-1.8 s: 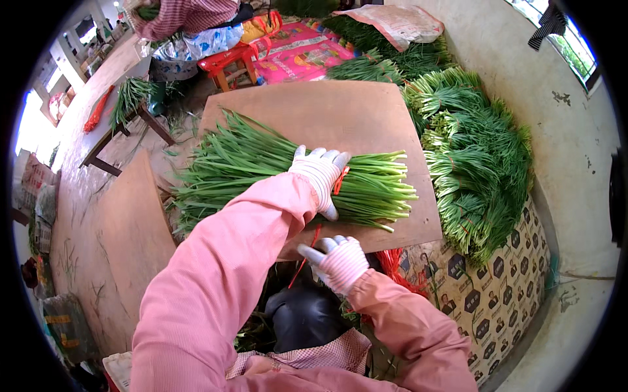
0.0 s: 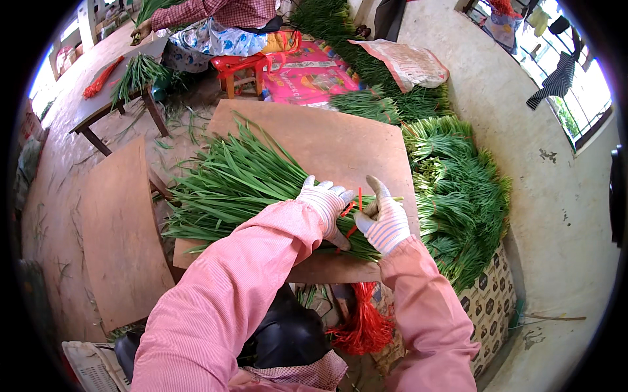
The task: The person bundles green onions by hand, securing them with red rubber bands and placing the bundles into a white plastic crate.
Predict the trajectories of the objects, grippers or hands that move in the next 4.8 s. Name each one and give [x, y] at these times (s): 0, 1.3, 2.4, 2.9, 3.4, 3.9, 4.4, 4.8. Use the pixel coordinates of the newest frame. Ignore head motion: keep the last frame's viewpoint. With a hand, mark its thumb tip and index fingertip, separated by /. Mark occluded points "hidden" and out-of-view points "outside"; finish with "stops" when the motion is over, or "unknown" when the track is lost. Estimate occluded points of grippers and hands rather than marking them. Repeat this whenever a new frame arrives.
bundle of trimmed green onions: [280, 194] [284, 192] [284, 184] [293, 199] [286, 189] [295, 199] [283, 143] [341, 123]
red plastic tie: [355, 211] [346, 204] [374, 188] [340, 254] [338, 241] [349, 220] [354, 217] [359, 214]
left hand: [342, 247]/[348, 198] [339, 244]/[346, 196] [343, 250]/[359, 190] [339, 227]/[362, 194] [318, 240]/[331, 206] [332, 290]/[337, 263] [338, 294]/[343, 244] [363, 215]/[354, 177]
right hand: [358, 218]/[370, 183] [334, 246]/[334, 242] [366, 191]/[363, 193] [324, 294]/[321, 292] [332, 250]/[351, 202] [334, 259]/[343, 228] [376, 331]/[372, 258] [415, 217]/[384, 204]

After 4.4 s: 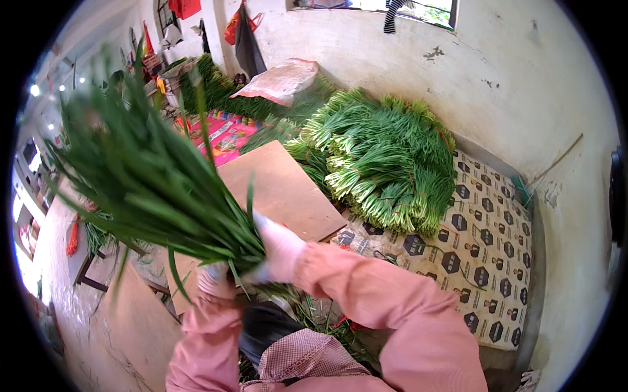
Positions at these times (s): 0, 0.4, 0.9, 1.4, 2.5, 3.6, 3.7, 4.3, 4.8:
bundle of trimmed green onions: [186, 201] [217, 168] [233, 247] [236, 250] [283, 253] [383, 193] stops
red plastic tie: [266, 216] [266, 213] [266, 208] [265, 230] hidden [372, 195] stops
left hand: [219, 249]/[227, 229] [233, 208]/[229, 193] [246, 277]/[261, 275] [277, 257]/[260, 221] [313, 286]/[332, 281] [294, 271]/[303, 243] [292, 272]/[299, 244] [285, 264]/[297, 238] [293, 263]/[304, 236]
right hand: [244, 259]/[233, 224] [245, 189]/[230, 195] [255, 243]/[240, 223] [292, 242]/[296, 238] [402, 281]/[376, 288] [373, 303]/[375, 304] [378, 315]/[380, 319] [389, 319]/[394, 317] [424, 379]/[430, 378]

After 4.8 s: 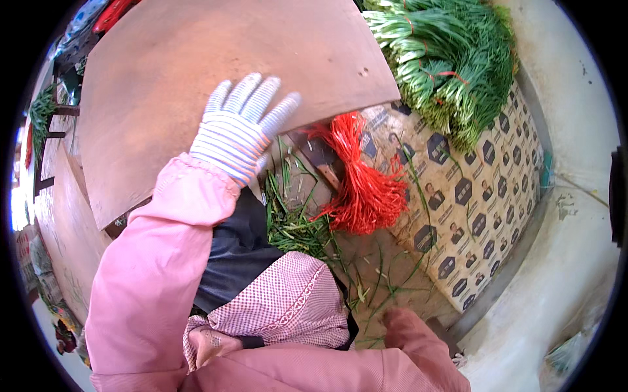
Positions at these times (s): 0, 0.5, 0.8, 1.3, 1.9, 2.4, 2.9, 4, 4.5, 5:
red plastic tie: hidden hidden [216, 92] [180, 101] hidden hidden hidden hidden hidden hidden
left hand: [262, 142]/[293, 95] [196, 192]/[186, 136] [146, 256]/[120, 229] [189, 297]/[175, 284] [208, 364]/[192, 361] outside outside stops
right hand: [387, 311]/[392, 311] [305, 137]/[291, 131] outside/[213, 0] [167, 106]/[163, 56] [130, 320]/[123, 313] [168, 371]/[166, 370] [224, 370]/[222, 379] [228, 373]/[229, 373] [229, 366]/[227, 366] [234, 365]/[234, 358]

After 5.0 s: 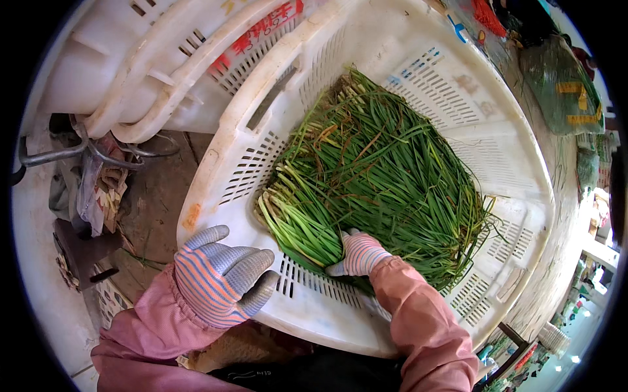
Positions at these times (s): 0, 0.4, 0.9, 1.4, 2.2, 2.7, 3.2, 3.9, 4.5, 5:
large bunch of untrimmed green onions: [334, 250] [331, 251] [331, 257] [381, 262] [386, 244] [402, 258] [475, 300] [463, 327] [461, 349] [474, 343]
left hand: [270, 277]/[267, 260] [268, 278]/[267, 262] [263, 273]/[264, 257] [256, 235]/[239, 193] [390, 157]/[397, 166] [410, 173]/[426, 191] [482, 284]/[497, 253] [475, 310]/[476, 302] [419, 355]/[448, 330] [458, 359]/[479, 320]
right hand: [332, 274]/[338, 239] [331, 278]/[333, 234] [333, 284]/[338, 241] [399, 286]/[371, 262] [426, 277]/[440, 238] [385, 273]/[433, 187] [484, 308]/[521, 263] [449, 344]/[495, 314] [428, 379]/[452, 348] [472, 352]/[484, 347]

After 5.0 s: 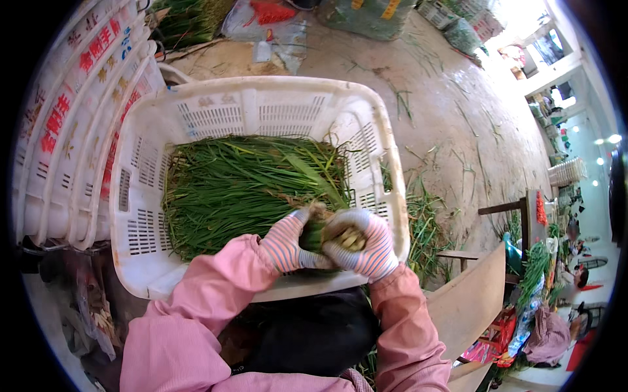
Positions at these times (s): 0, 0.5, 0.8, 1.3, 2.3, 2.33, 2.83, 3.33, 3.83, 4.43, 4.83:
large bunch of untrimmed green onions: [319, 240] [510, 236] [517, 287] [473, 311] [483, 317] [482, 318] [476, 335] stops
small handful of green onions: hidden hidden hidden hidden hidden hidden hidden hidden hidden [456, 352] [428, 347]
left hand: [329, 265]/[331, 221] [476, 336]/[510, 325] [484, 342]/[502, 348] [439, 345]/[467, 341] [435, 358]/[456, 356] [433, 360]/[454, 358] [423, 364]/[436, 362] outside/[421, 390] outside [422, 386]/[422, 377] [416, 368]/[415, 361]
right hand: [331, 249]/[333, 236] [570, 281]/[577, 271] [514, 353]/[516, 343] [461, 368]/[458, 359] [451, 350]/[472, 337] [447, 352]/[470, 338] [461, 365]/[473, 355] [470, 364]/[472, 361] [463, 357]/[469, 351] [431, 383]/[434, 376] [399, 384]/[396, 371]

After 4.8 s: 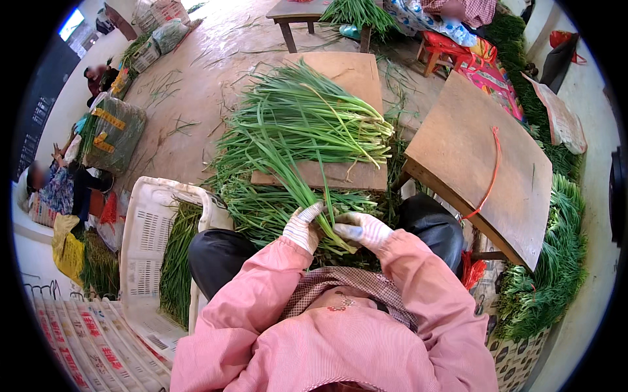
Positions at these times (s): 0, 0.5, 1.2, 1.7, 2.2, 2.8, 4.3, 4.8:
small handful of green onions: [294, 186] [252, 166] [303, 185] [277, 181] [134, 174] [289, 171] [289, 189] [273, 174]
left hand: [319, 204]/[323, 200] [274, 174]/[270, 172] [324, 213]/[324, 204] [305, 202]/[301, 195] [165, 160]/[170, 162] [321, 188]/[321, 199] [320, 215]/[316, 220] [284, 206]/[278, 204]
right hand: [334, 230]/[332, 223] [345, 238]/[356, 232] [324, 238]/[320, 234] [316, 222]/[321, 216] [361, 213]/[370, 212] [338, 227]/[336, 229] [322, 239]/[324, 234] [309, 225]/[314, 222]

